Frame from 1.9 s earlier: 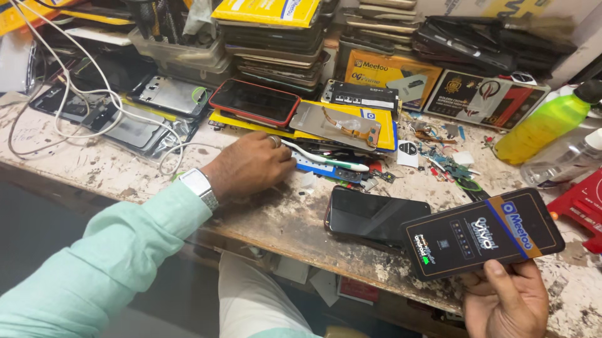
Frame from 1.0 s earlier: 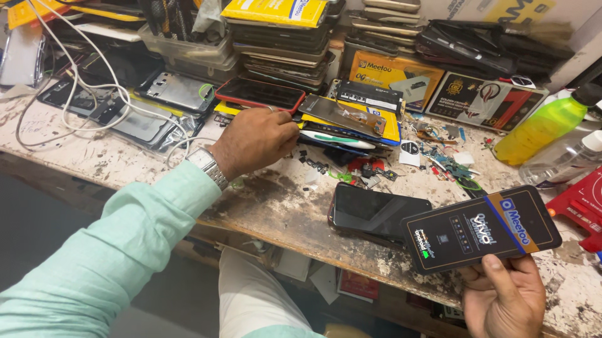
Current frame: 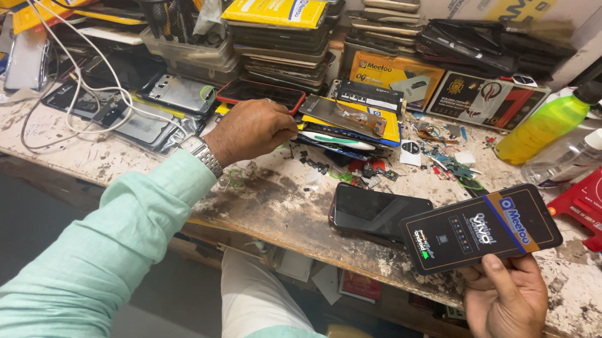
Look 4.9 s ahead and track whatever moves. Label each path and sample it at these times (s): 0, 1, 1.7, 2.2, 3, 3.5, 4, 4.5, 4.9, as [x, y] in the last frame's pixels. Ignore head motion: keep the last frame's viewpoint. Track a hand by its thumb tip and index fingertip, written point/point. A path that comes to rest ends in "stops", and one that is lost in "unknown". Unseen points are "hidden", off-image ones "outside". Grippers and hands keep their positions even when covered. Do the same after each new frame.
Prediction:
phone with Meetoo screen film: [483, 228] [480, 229] [481, 233] [480, 231] [479, 232] [478, 231] [476, 233] [470, 235] [466, 234]
white and green toothbrush: [330, 139] [330, 138] [331, 138] [330, 138] [329, 140] [326, 149] stops
left hand: [293, 136]/[290, 132] [292, 135]/[290, 131] [293, 135]/[291, 131] [294, 136]/[291, 133] [292, 138]/[290, 134] [281, 156]/[282, 150] [328, 204]/[326, 196] [343, 220]/[339, 220] [346, 222]/[343, 222]

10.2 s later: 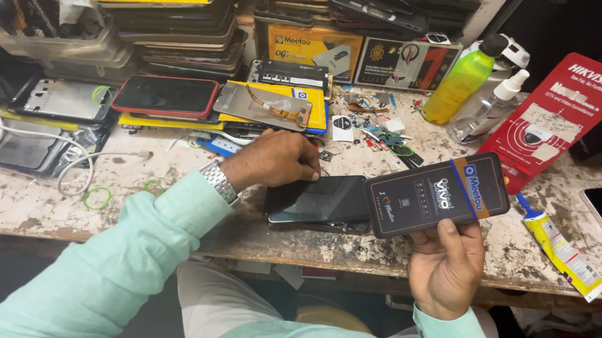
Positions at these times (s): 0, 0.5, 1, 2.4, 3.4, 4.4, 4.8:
phone with Meetoo screen film: [436, 195] [436, 195] [446, 190] [473, 198] stops
black phone body with exposed POWER battery: [317, 200] [317, 200] [317, 200] [315, 201] [313, 160] [328, 184] [326, 196]
left hand: [316, 177]/[313, 174] [325, 177]/[315, 175] [290, 176]/[289, 169] [300, 226]/[301, 180] [305, 180]/[314, 152] [315, 212]/[324, 161] [317, 226]/[326, 175]
right hand: [448, 223]/[454, 198] [446, 222]/[452, 198] [458, 217]/[461, 190] [476, 227]/[485, 206] [479, 227]/[488, 203] stops

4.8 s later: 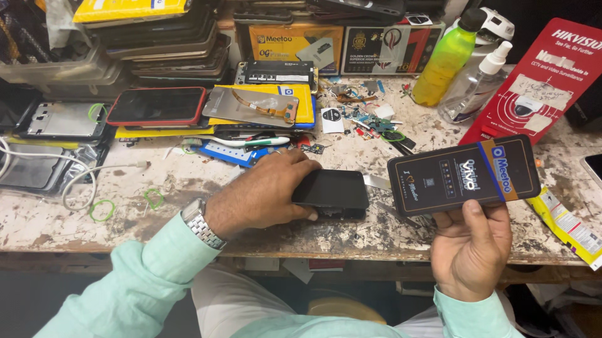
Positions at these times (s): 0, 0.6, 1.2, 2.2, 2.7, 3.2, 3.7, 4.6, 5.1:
phone with Meetoo screen film: [464, 176] [463, 175] [463, 175] [347, 181] [382, 198] [383, 199] [386, 196] stops
black phone body with exposed POWER battery: [320, 189] [329, 185] [295, 137] [244, 191] [255, 72] [272, 70] [281, 76] [256, 70] [256, 70]
left hand: [311, 218]/[316, 168] [306, 207]/[320, 172] [282, 169]/[289, 150] [245, 202]/[260, 182] [253, 79]/[259, 52] [272, 59]/[281, 44] [275, 66]/[279, 58] [256, 186]/[257, 171] [255, 124]/[262, 106]
right hand: [473, 204]/[479, 180] [474, 204]/[479, 181] [472, 202]/[477, 179] [378, 178]/[365, 173] [412, 202]/[394, 192] [416, 202]/[397, 189] stops

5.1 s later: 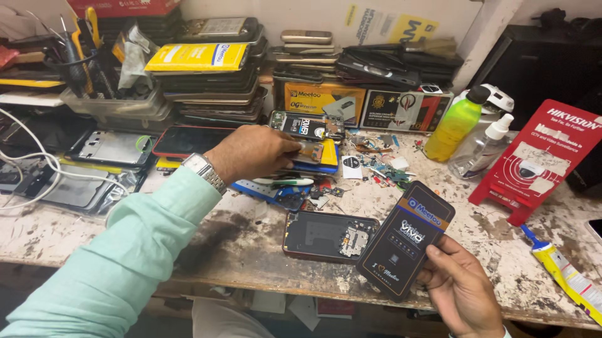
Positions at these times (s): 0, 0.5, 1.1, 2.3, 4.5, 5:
cracked display panel with orange flex cable: [287, 147] [285, 140] [251, 132] [234, 157] hidden hidden
left hand: [290, 166]/[297, 150] [281, 149]/[293, 138] [216, 145]/[217, 144] [209, 169]/[211, 158] [123, 318]/[110, 316] [183, 299]/[178, 292]

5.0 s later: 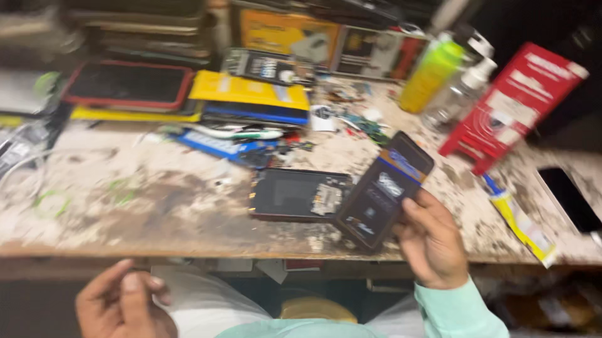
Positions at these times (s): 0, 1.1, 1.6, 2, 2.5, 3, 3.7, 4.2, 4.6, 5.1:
phone with Meetoo screen film: [384, 191] [380, 195] [382, 194] [379, 197] [378, 198] [378, 198] [357, 212] [335, 208] [333, 196] [331, 200]
left hand: [134, 277]/[126, 269] [349, 226]/[331, 191] [309, 186]/[311, 179] [245, 203]/[244, 195] [271, 208]/[268, 200] [284, 205]/[290, 192] [323, 193]/[370, 202] [302, 190]/[350, 193] [297, 180]/[353, 179] [297, 185]/[354, 183]
right hand: [413, 207]/[403, 193] [409, 207]/[395, 191] [407, 208]/[394, 195] [406, 210]/[392, 196] [405, 210]/[393, 197] [407, 211]/[394, 197] [390, 217]/[373, 204] [369, 207]/[355, 191] [414, 216]/[406, 199] [422, 228]/[417, 218]

